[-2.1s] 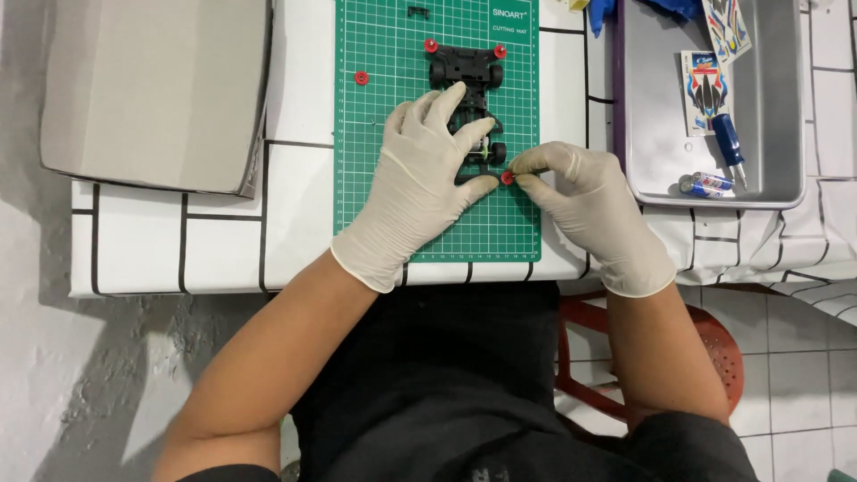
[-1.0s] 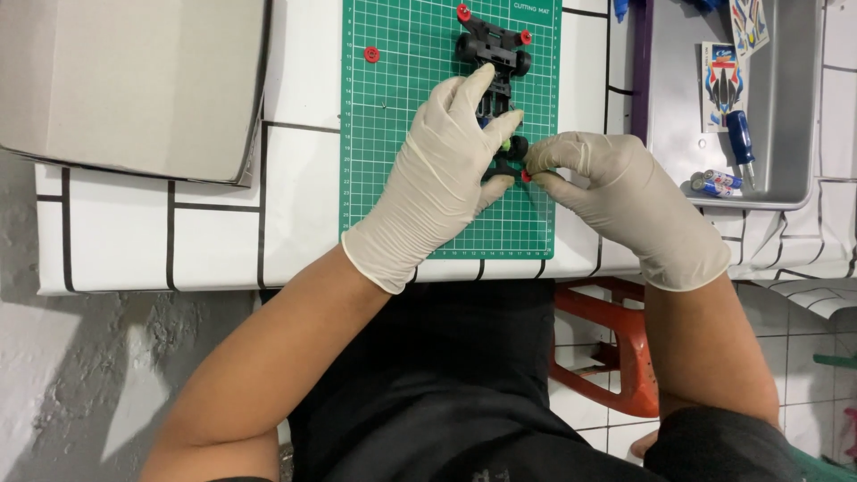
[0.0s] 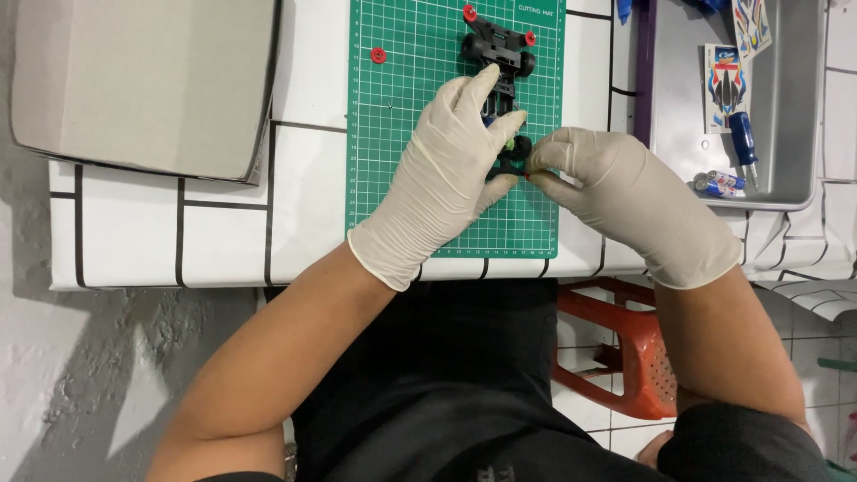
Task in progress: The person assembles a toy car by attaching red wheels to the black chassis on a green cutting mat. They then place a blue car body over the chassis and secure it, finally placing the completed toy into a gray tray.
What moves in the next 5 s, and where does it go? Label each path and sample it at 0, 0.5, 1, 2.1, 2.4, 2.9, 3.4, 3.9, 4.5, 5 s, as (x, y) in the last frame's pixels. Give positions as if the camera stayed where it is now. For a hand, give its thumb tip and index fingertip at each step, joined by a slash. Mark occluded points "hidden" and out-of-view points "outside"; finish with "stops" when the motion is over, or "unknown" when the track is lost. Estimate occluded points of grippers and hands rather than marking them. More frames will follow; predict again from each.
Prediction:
black toy car chassis: (495, 95) (495, 95) (495, 96) (495, 95) (494, 95) (496, 96) (494, 96) (479, 79) (487, 87) (485, 89)
small red wheel: (528, 175) (527, 176) (528, 175) (527, 176) (527, 175) (527, 174) (527, 174) (521, 151) (527, 164) (524, 168)
left hand: (510, 177)/(516, 109) (508, 175)/(513, 108) (506, 178)/(513, 110) (507, 177)/(511, 112) (508, 177)/(510, 112) (508, 176)/(512, 112) (507, 176)/(511, 113) (502, 153)/(498, 91) (506, 168)/(504, 97) (504, 170)/(503, 100)
right hand: (536, 174)/(537, 176) (531, 178)/(533, 176) (541, 176)/(541, 178) (537, 176)/(538, 178) (535, 173)/(538, 176) (526, 170)/(549, 178) (541, 160)/(530, 149) (518, 163)/(518, 148) (539, 164)/(539, 161) (532, 167)/(534, 165)

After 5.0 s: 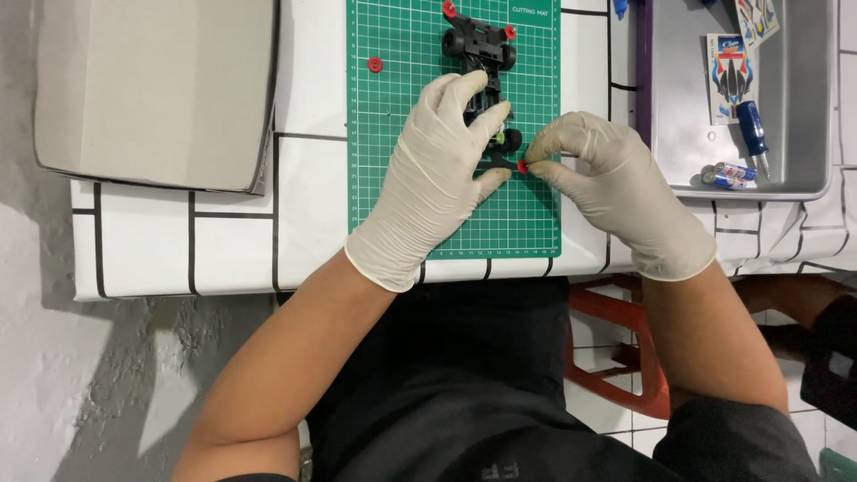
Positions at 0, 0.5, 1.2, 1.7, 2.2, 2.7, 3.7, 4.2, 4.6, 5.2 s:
left hand: (503, 171)/(498, 101) (503, 171)/(497, 105) (503, 171)/(496, 106) (503, 171)/(496, 105) (504, 171)/(495, 107) (503, 171)/(496, 103) (501, 170)/(491, 105) (500, 169)/(494, 103) (498, 170)/(496, 105) (417, 106)/(419, 90)
right hand: (530, 166)/(532, 164) (533, 164)/(530, 168) (528, 164)/(530, 169) (533, 159)/(539, 165) (534, 159)/(534, 162) (527, 162)/(535, 166) (538, 163)/(534, 150) (521, 166)/(527, 164) (517, 161)/(539, 170) (569, 166)/(576, 136)

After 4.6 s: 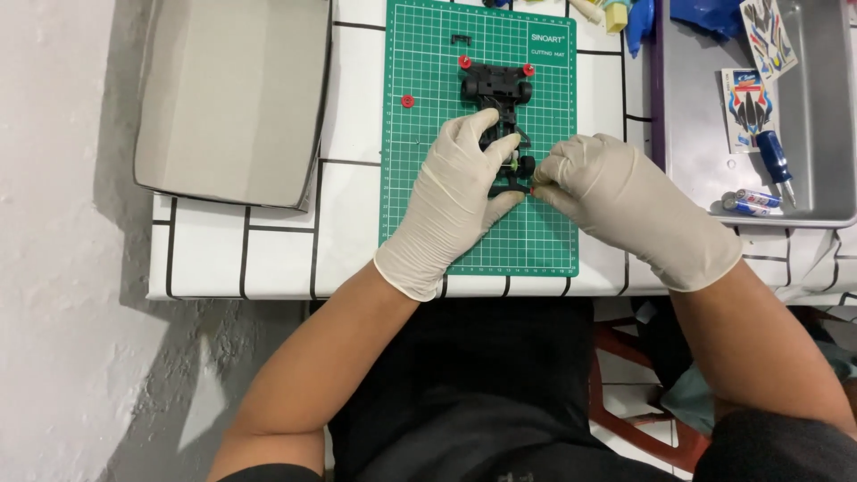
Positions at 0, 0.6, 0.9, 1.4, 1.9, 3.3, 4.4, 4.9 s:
small red wheel: (407, 100) (407, 100) (407, 100) (445, 147) (496, 208) (467, 195) (472, 192) (474, 191)
left hand: (517, 194)/(514, 136) (442, 136)/(445, 124) (417, 145)/(420, 124) (407, 87)/(410, 106) (494, 203)/(500, 169) (461, 214)/(457, 196) (434, 197)/(440, 172) (422, 195)/(426, 161)
right hand: (534, 185)/(554, 194) (582, 191)/(588, 163) (585, 192)/(590, 166) (589, 194)/(585, 176) (523, 241)/(542, 205) (471, 195)/(461, 187) (468, 202)/(467, 182) (474, 201)/(476, 177)

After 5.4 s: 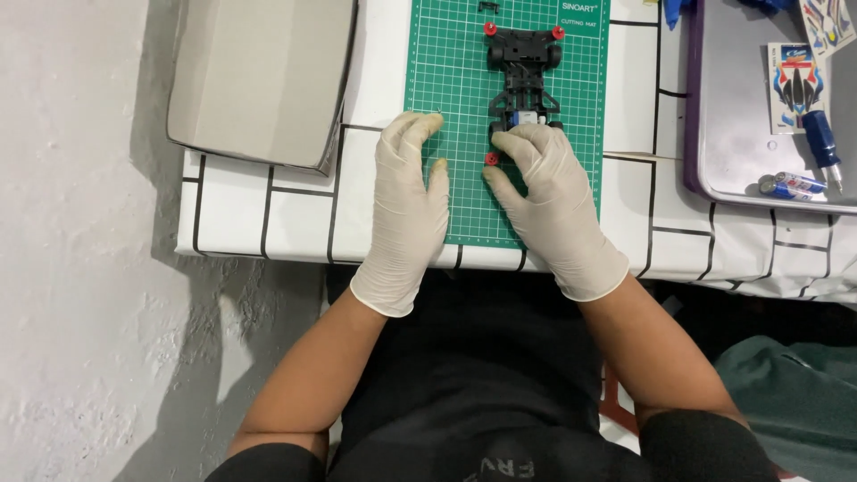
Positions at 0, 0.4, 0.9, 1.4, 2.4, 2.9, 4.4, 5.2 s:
left hand: (437, 162)/(441, 122) (439, 158)/(439, 113) (438, 100)/(445, 106) (514, 190)/(512, 176) (487, 194)/(481, 158) (479, 166)/(487, 120) (506, 157)/(501, 146) (508, 164)/(502, 151)
right hand: (489, 166)/(495, 145) (491, 161)/(494, 152) (489, 173)/(499, 150) (518, 203)/(524, 180) (527, 223)/(532, 215) (512, 198)/(511, 191) (505, 158)/(515, 150) (501, 159)/(510, 150)

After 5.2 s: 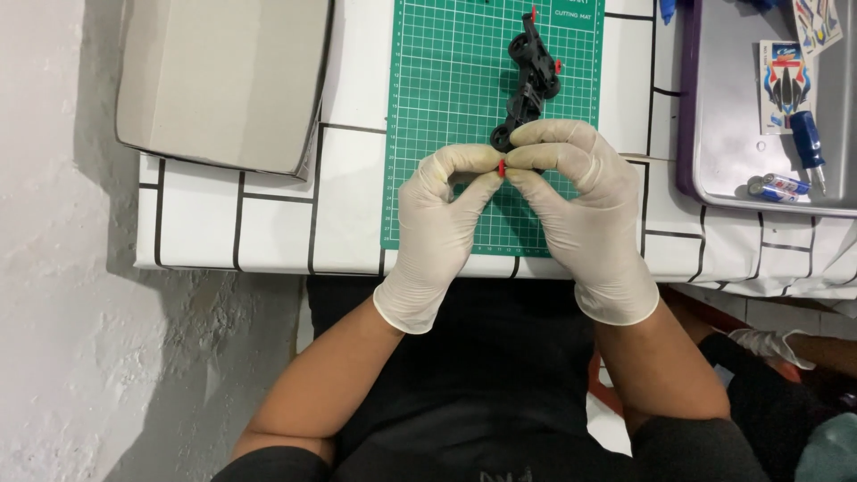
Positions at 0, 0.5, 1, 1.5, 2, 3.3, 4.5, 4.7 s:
black toy car chassis: (528, 96) (524, 98) (520, 102) (518, 103) (518, 101) (518, 102) (522, 105) (522, 117)
small red wheel: (501, 169) (502, 168) (501, 169) (500, 169) (500, 168) (498, 169) (491, 174) (488, 186)
left hand: (504, 173)/(498, 160) (507, 175)/(498, 162) (508, 176)/(500, 165) (500, 179)/(497, 166) (501, 178)/(499, 167) (501, 175)/(497, 163) (482, 191)/(483, 166) (460, 169)/(468, 137)
right hand: (498, 170)/(509, 161) (501, 168)/(507, 161) (503, 165)/(504, 165) (503, 173)/(505, 169) (509, 177)/(506, 160) (506, 171)/(502, 165) (516, 176)/(521, 129) (511, 193)/(520, 143)

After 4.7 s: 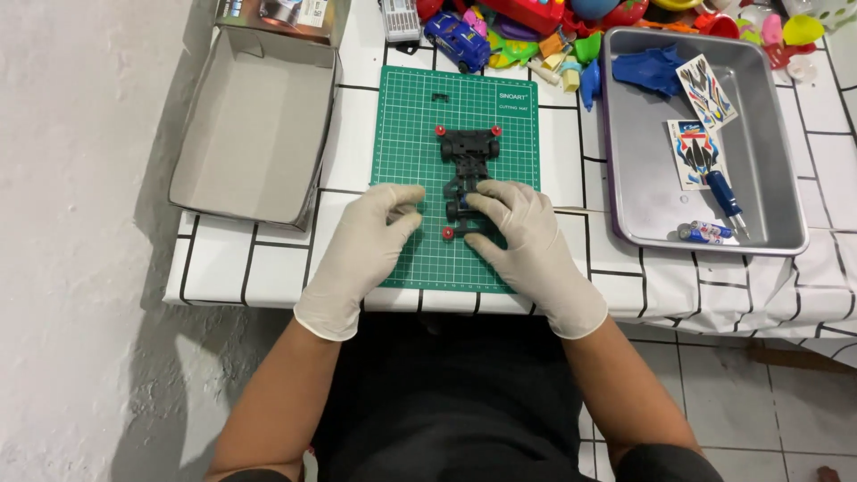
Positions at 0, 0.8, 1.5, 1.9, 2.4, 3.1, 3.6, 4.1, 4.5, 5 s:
black toy car chassis: (470, 179) (472, 125) (470, 153) (468, 157) (467, 145) (468, 146) (468, 148) (470, 139) stops
small red wheel: (447, 233) (446, 175) (441, 207) (439, 211) (440, 198) (435, 199) (437, 201) (439, 189) stops
left hand: (418, 217)/(424, 194) (420, 94)/(443, 69) (433, 87)/(435, 88) (425, 75)/(429, 72) (422, 76)/(426, 75) (428, 82)/(429, 83) (427, 81)/(429, 84) (426, 88)/(429, 92) (429, 93)/(430, 91) (443, 85)/(439, 59)
right hand: (467, 239)/(468, 199) (466, 172)/(468, 132) (462, 196)/(462, 155) (465, 193)/(461, 148) (470, 182)/(464, 138) (468, 178)/(463, 143) (463, 177)/(469, 144) (460, 172)/(470, 138) (515, 118)/(517, 142) (607, 83)/(596, 78)

